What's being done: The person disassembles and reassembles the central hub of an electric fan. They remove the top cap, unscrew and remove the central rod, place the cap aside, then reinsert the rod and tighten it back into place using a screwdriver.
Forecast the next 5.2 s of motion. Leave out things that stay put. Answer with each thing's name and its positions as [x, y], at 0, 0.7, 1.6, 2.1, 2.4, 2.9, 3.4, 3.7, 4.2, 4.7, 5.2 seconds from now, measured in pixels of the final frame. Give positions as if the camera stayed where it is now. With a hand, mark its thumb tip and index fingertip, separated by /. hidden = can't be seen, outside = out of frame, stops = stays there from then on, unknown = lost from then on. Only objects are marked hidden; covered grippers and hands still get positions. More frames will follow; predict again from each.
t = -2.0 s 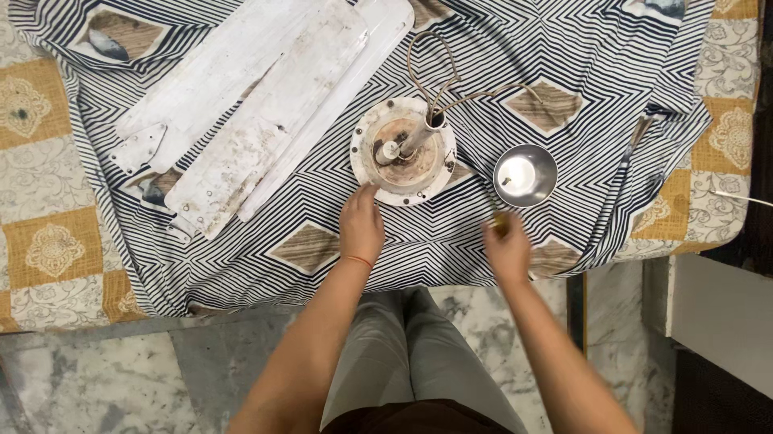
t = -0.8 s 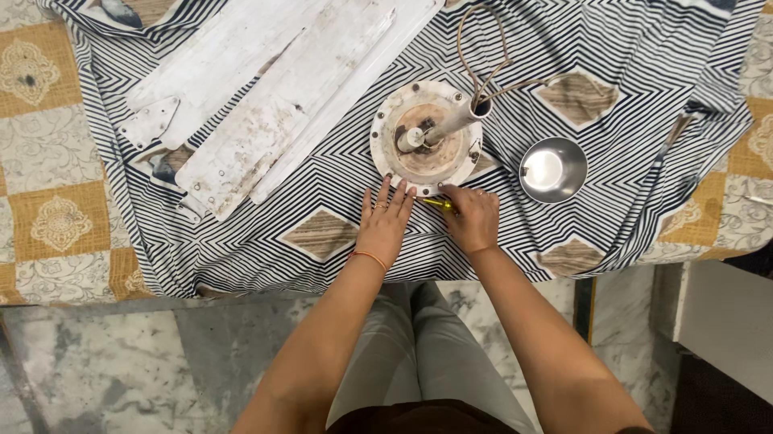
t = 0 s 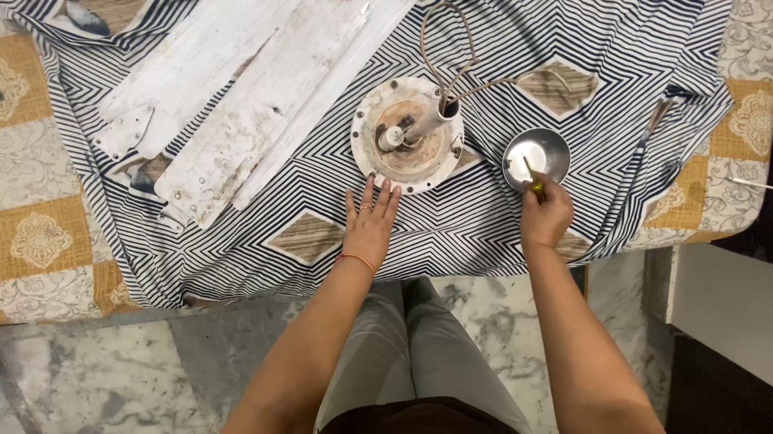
yellow-handled screwdriver: [534, 180] [428, 211] hidden hidden hidden hidden hidden hidden hidden hidden hidden
left hand: [374, 222]/[399, 188] [370, 221]/[398, 189] [381, 223]/[397, 195] [380, 223]/[403, 187] [379, 222]/[397, 190] [365, 239]/[381, 207] [381, 246]/[407, 200] [473, 205]/[468, 120] [477, 138]/[461, 118] [475, 131]/[458, 113] [471, 112]/[450, 95]
right hand: [528, 188]/[534, 177] [428, 218]/[431, 209] [408, 213]/[405, 205] [410, 211]/[427, 205] [419, 210]/[417, 204] [431, 206]/[428, 200] [433, 215]/[433, 213] [434, 203]/[441, 197] [416, 199]/[432, 193] [406, 192]/[410, 175] [427, 180]/[419, 169]

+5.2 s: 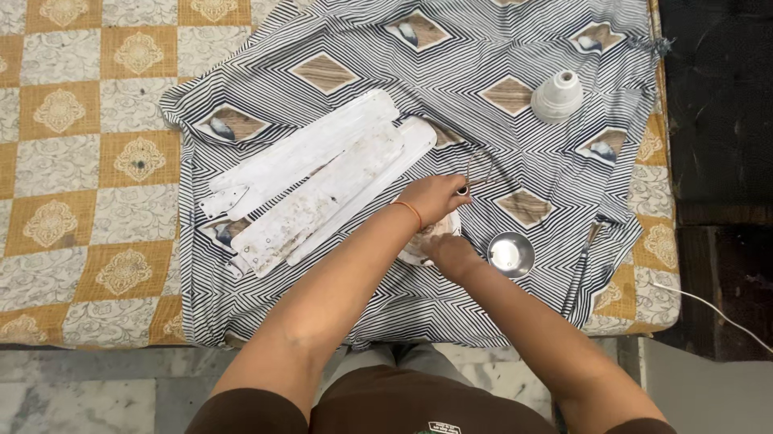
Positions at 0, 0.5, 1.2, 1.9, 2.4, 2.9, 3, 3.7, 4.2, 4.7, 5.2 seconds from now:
yellow-handled screwdriver: hidden hidden hidden hidden [410, 269] [410, 273] [408, 276] [407, 273] [402, 291] [405, 282] [401, 281]
right hand: [438, 258]/[432, 251] [444, 262]/[438, 265] [433, 260]/[445, 264] [456, 261]/[454, 252] [424, 269]/[424, 271] [420, 268]/[418, 266] [418, 268]/[417, 263] [419, 272]/[418, 272] [414, 277]/[415, 275] stops

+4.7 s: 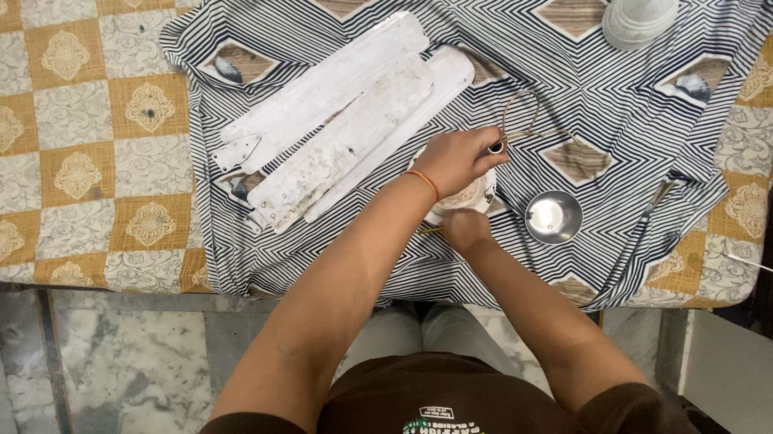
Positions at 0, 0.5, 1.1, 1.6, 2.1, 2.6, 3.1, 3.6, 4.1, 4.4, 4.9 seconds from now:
yellow-handled screwdriver: [434, 229] [429, 226] [424, 233] [427, 227] [432, 226] [559, 231] [458, 241] [446, 243] [558, 237] [548, 234] [473, 202]
left hand: [507, 160]/[494, 151] [506, 162]/[493, 151] [505, 163]/[494, 151] [505, 164]/[493, 152] [505, 164]/[492, 153] [502, 164]/[491, 154] [509, 166]/[498, 157] [450, 187]/[429, 146] [407, 218]/[404, 213] [412, 222]/[412, 214] [435, 236]/[439, 225]
right hand: [444, 225]/[451, 225] [449, 225]/[448, 224] [444, 225]/[444, 219] [444, 224]/[442, 220] [450, 221]/[446, 215] [544, 231]/[550, 234] [464, 246]/[459, 229] [455, 244]/[450, 234] [551, 234]/[556, 233] [536, 226]/[542, 226] [482, 212]/[487, 213]

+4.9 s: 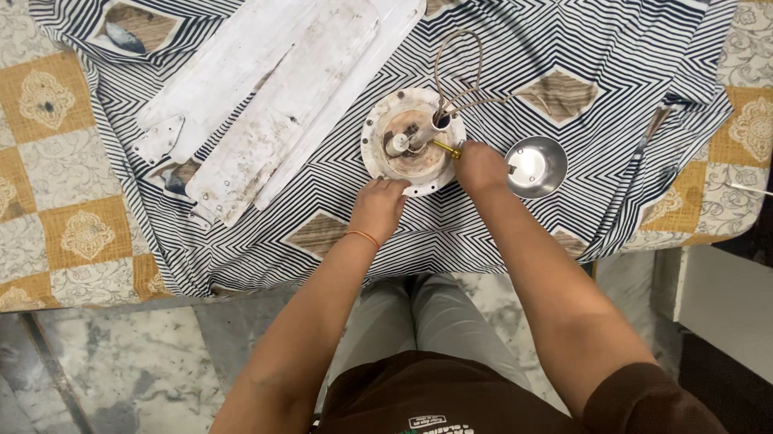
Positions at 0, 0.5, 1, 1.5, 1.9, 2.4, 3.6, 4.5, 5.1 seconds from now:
yellow-handled screwdriver: [447, 148] [450, 153] [453, 151] [458, 151] [454, 151] [455, 151] [525, 199] [539, 186] [529, 164]
left hand: [405, 198]/[408, 185] [411, 175]/[408, 159] [445, 137]/[427, 117] [450, 139]/[435, 123] [452, 140]/[436, 121] [449, 140]/[433, 123] [448, 142]/[425, 131] stops
right hand: [458, 158]/[464, 158] [456, 163]/[467, 160] [457, 162]/[466, 151] [460, 161]/[477, 155] [466, 157]/[467, 153] [464, 156]/[469, 154] [509, 195]/[511, 188] [523, 185]/[527, 179] [518, 186]/[533, 175]

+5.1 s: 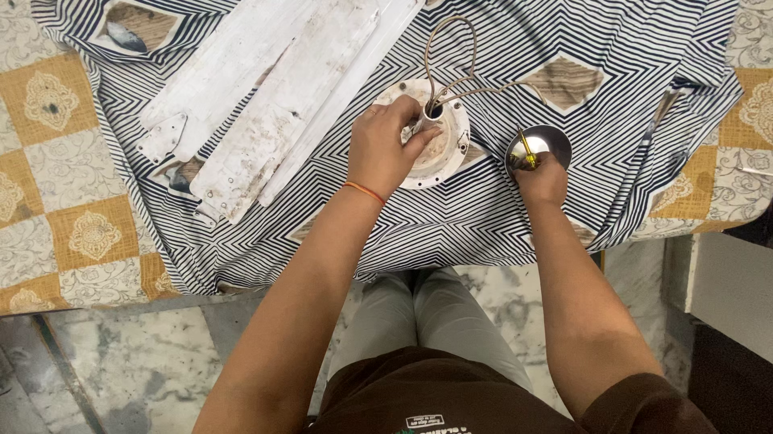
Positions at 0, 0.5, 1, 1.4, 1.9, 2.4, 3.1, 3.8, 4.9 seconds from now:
yellow-handled screwdriver: [528, 151] [504, 141] [488, 133] [487, 133] [485, 171] [492, 216] [497, 218] [505, 199] [485, 162]
left hand: [438, 131]/[414, 119] [438, 132]/[416, 119] [437, 132]/[415, 122] [416, 183]/[410, 170] [443, 161]/[449, 141] [442, 149]/[440, 148] [496, 156]/[496, 148] [455, 159]/[459, 147] [453, 157]/[455, 151]
right hand: [517, 174]/[532, 162] [486, 156]/[482, 150] [469, 146]/[466, 143] [469, 151]/[480, 149] [487, 190]/[495, 178] [493, 229]/[499, 218] [497, 233]/[502, 223] [505, 215]/[505, 208] [490, 171]/[492, 162]

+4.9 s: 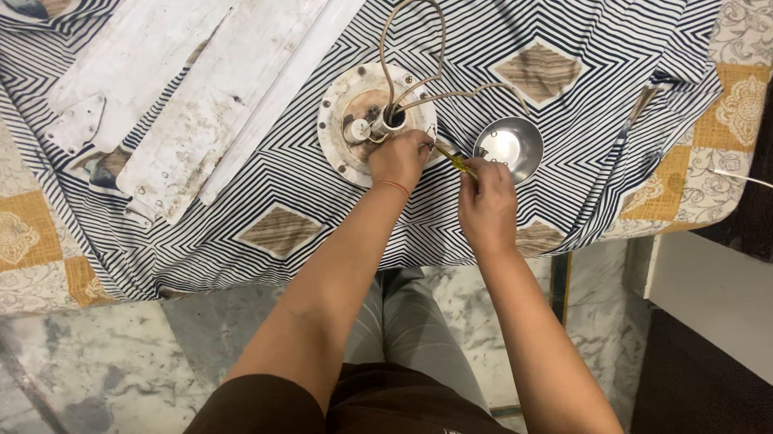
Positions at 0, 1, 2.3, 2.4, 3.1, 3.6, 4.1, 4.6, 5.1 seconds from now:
yellow-handled screwdriver: [459, 163] [433, 148] [441, 144] [445, 148] [458, 144] [467, 141] hidden hidden hidden
left hand: [425, 150]/[427, 143] [428, 146]/[432, 143] [430, 152]/[419, 144] [433, 149]/[427, 136] [434, 155]/[429, 135] [422, 162]/[437, 130] [415, 180]/[428, 138] [414, 169]/[430, 134] [415, 164]/[436, 129]
right hand: [463, 174]/[467, 163] [444, 161]/[450, 154] [464, 172]/[472, 155] [464, 172]/[465, 159] [465, 157]/[476, 156] [469, 131]/[485, 132] [455, 146]/[472, 144] [474, 146]/[482, 154] [465, 147]/[469, 137]

